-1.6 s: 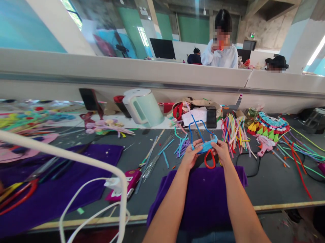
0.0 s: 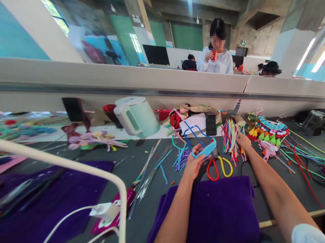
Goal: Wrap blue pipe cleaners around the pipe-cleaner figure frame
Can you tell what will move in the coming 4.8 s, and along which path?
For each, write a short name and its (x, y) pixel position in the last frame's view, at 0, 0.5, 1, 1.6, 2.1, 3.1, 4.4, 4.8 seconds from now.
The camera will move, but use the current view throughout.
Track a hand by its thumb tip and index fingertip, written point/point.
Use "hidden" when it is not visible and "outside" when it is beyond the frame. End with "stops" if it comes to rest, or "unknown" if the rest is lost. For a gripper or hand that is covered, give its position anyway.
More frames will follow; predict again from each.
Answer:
blue pipe-cleaner figure frame: (199, 140) (199, 142) (201, 142) (194, 140) (199, 141) (202, 141) (208, 143) (210, 143)
light blue pipe cleaner: hidden (250, 123) (252, 118) (251, 141) (242, 140) (239, 140) (224, 144) (214, 148)
right hand: (237, 139)/(238, 140) (246, 133)/(245, 134) (248, 127)/(247, 122) (249, 138)/(245, 135) (247, 138)/(242, 139) (243, 138)/(237, 139) (235, 139)/(232, 142) (227, 140)/(224, 143)

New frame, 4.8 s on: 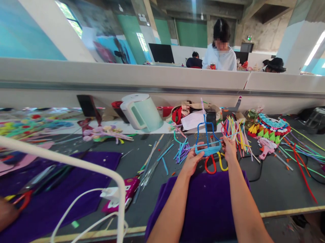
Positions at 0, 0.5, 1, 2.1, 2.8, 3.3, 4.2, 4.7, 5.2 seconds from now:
blue pipe-cleaner figure frame: (207, 138) (203, 137) (202, 138) (199, 138) (197, 137) stops
light blue pipe cleaner: (212, 143) (203, 146) (202, 147) (200, 146) stops
left hand: (204, 152)/(203, 143) (201, 150)/(200, 145) (201, 151)/(198, 147) stops
right hand: (224, 136)/(221, 139) (218, 139)/(219, 140) (216, 139)/(217, 141) (214, 140)/(215, 141) (213, 140)/(214, 141) stops

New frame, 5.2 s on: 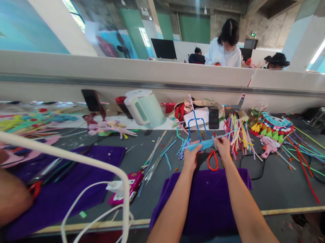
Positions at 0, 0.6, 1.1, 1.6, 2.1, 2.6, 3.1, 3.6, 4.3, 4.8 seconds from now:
blue pipe-cleaner figure frame: (199, 134) (199, 134) (200, 135) (198, 136) (199, 136) (210, 137) (208, 139) (205, 142) (208, 137) (203, 137)
light blue pipe cleaner: (201, 144) (201, 143) (201, 143) (200, 144) (197, 164) (214, 174) (215, 161) (201, 168) (194, 140) (186, 145)
left hand: (202, 146)/(199, 142) (203, 146)/(199, 141) (202, 145)/(199, 142) (201, 145)/(199, 142) (201, 145)/(195, 142) (208, 150)/(203, 145) (205, 148)/(200, 145) (202, 150)/(200, 146) (207, 149)/(203, 145) (200, 144)/(195, 138)
right hand: (215, 139)/(215, 139) (215, 139)/(215, 139) (213, 140)/(213, 140) (208, 143)/(206, 142) (203, 148)/(198, 146) (202, 149)/(199, 145) (208, 144)/(207, 144) (205, 151)/(201, 148) (207, 146)/(206, 147) (205, 148)/(203, 149)

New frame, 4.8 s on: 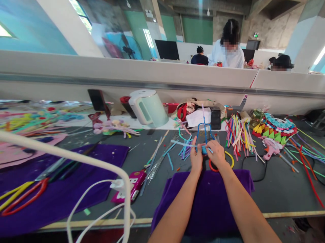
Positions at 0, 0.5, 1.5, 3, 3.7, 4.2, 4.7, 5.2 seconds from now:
light blue pipe cleaner: (188, 145) (188, 149) (184, 150) (188, 146) (188, 147) (188, 152) (184, 150) (183, 151)
left hand: (202, 144)/(198, 138) (198, 143)/(196, 140) (204, 146)/(201, 143) (197, 143)/(198, 143) (196, 144)/(197, 144) (201, 144)/(202, 142) stops
right hand: (207, 148)/(205, 149) (208, 145)/(208, 145) (214, 141)/(215, 142) (220, 139)/(222, 140) (220, 140)/(222, 141) (220, 139)/(222, 140) (216, 140)/(217, 141) (217, 140)/(220, 140)

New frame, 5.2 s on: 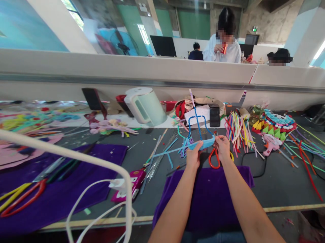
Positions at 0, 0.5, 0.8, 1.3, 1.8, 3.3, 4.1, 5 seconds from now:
blue pipe-cleaner figure frame: (200, 133) (206, 133) (208, 134) (209, 134) (202, 134) (198, 132) (202, 133) (202, 134)
light blue pipe cleaner: (182, 148) (184, 153) (187, 155) (188, 154) (183, 147) (181, 148) (181, 145) (183, 148)
left hand: (203, 142)/(201, 142) (206, 144)/(204, 143) (208, 146)/(206, 144) (209, 146)/(206, 145) (203, 143)/(202, 142) stops
right hand: (216, 137)/(219, 138) (216, 137)/(215, 138) (216, 137)/(215, 138) (217, 139)/(217, 134) (216, 138)/(216, 132) (218, 136)/(218, 134) (215, 139)/(214, 142) (215, 138)/(215, 142)

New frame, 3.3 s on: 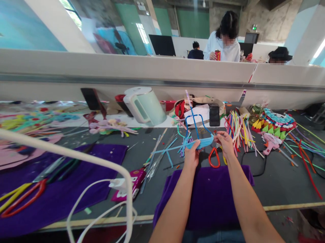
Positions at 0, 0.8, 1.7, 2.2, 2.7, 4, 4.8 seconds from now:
blue pipe-cleaner figure frame: (198, 132) (202, 133) (201, 134) (203, 131) (208, 131) (210, 131) (210, 131)
light blue pipe cleaner: (181, 147) (181, 145) (183, 147) (184, 145) (185, 144) (186, 142) (190, 142)
left hand: (200, 141)/(198, 140) (203, 142)/(202, 141) (202, 142)/(201, 142) (200, 141)/(200, 141) (204, 142)/(206, 141) (197, 140)/(197, 141) (197, 141)/(197, 141)
right hand: (218, 135)/(218, 134) (215, 138)/(214, 141) (214, 137)/(215, 141) (217, 135)/(216, 138) (210, 139)/(211, 139) stops

